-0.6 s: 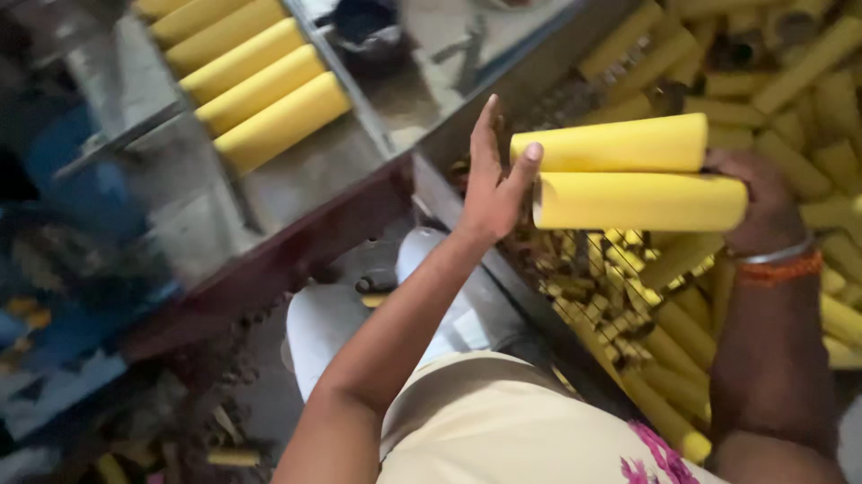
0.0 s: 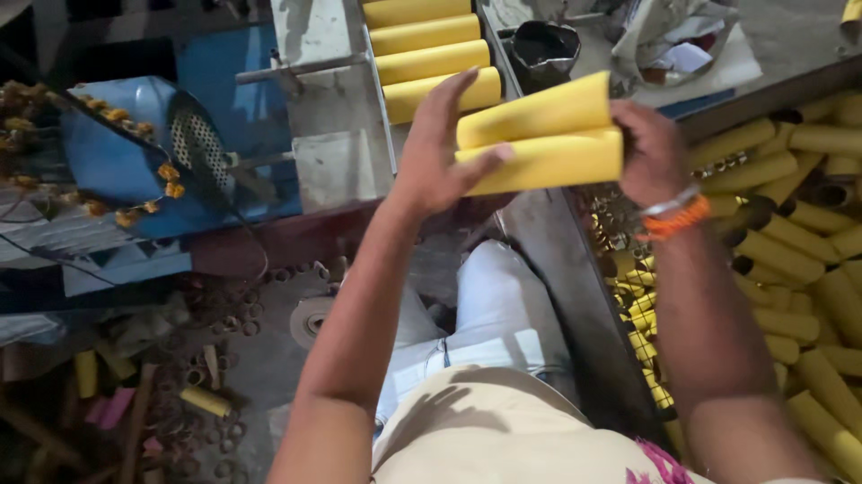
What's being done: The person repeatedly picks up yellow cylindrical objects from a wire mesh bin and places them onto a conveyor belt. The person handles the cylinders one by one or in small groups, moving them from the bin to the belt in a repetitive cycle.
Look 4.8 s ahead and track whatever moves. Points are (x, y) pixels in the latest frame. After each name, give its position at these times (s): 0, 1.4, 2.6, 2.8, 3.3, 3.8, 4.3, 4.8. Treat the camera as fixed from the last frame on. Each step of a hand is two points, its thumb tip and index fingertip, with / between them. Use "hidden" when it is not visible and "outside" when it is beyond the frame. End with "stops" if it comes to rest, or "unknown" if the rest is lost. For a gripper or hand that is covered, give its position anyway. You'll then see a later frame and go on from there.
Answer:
yellow cardboard tube: (533, 113) (417, 49) stops
yellow cardboard tube: (541, 161) (433, 87) stops
yellow cardboard tube: hidden (767, 312) (568, 145) (516, 128) (446, 123) (402, 72) stops
yellow cardboard tube: hidden (760, 340) (576, 203) (527, 179) (465, 152) (424, 112) stops
yellow cardboard tube: hidden hidden hidden hidden hidden (740, 198) (700, 215) (699, 219)
yellow cardboard tube: hidden hidden hidden hidden hidden (721, 227) (679, 242) (725, 245)
left hand: (503, 154)/(465, 78) (608, 289)/(605, 270) (510, 181)/(486, 119) (479, 165)/(435, 83) (484, 189)/(463, 95) (662, 299)/(692, 238) (621, 307)/(612, 276) (674, 283)/(697, 229)
right hand: (596, 133)/(590, 113) (667, 319)/(681, 316) (638, 179)/(639, 158) (596, 147)/(588, 129) (612, 145)/(601, 128) (637, 308)/(651, 299) (655, 261)/(682, 244) (731, 261)/(728, 243)

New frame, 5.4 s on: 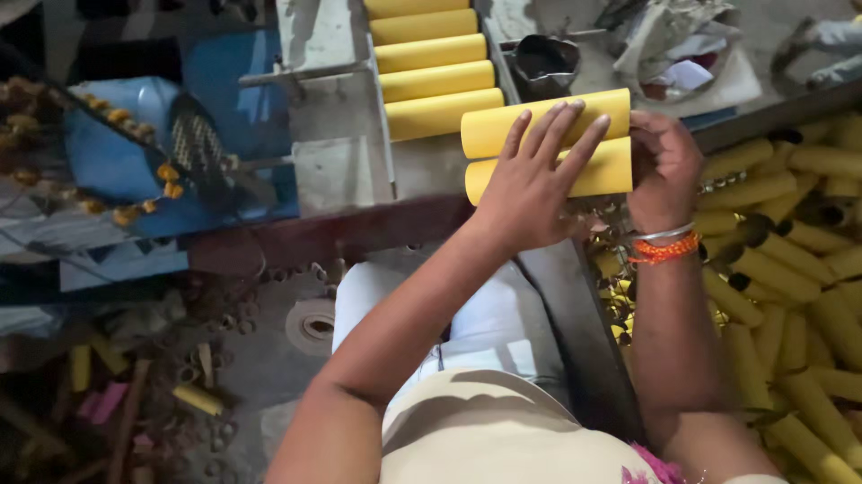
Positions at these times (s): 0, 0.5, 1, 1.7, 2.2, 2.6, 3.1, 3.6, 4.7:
yellow cardboard tube: (545, 122) (446, 122) (414, 84) stops
yellow cardboard tube: (550, 172) (456, 156) (417, 131) stops
yellow cardboard tube: (835, 262) (835, 262) (835, 262) (759, 296) (714, 275) (719, 246) (505, 119) (418, 125) (417, 97)
yellow cardboard tube: (678, 292) (678, 292) (678, 292) (639, 299) (645, 293) (706, 277) (502, 171) (425, 162) (411, 130)
left hand: (597, 226)/(604, 113) (500, 183)/(475, 102) (615, 222)/(633, 161) (625, 319)/(644, 277) (617, 312)/(637, 273) (650, 308)/(681, 266) (543, 206)/(541, 96) (455, 194)/(441, 110) (552, 302)/(573, 268)
right hand: (625, 134)/(631, 117) (522, 130)/(514, 116) (600, 289)/(606, 282) (673, 289)/(700, 283) (689, 301)/(686, 297) (737, 275)/(766, 262) (570, 130)/(589, 102) (493, 136)/(497, 129) (631, 361)/(629, 351)

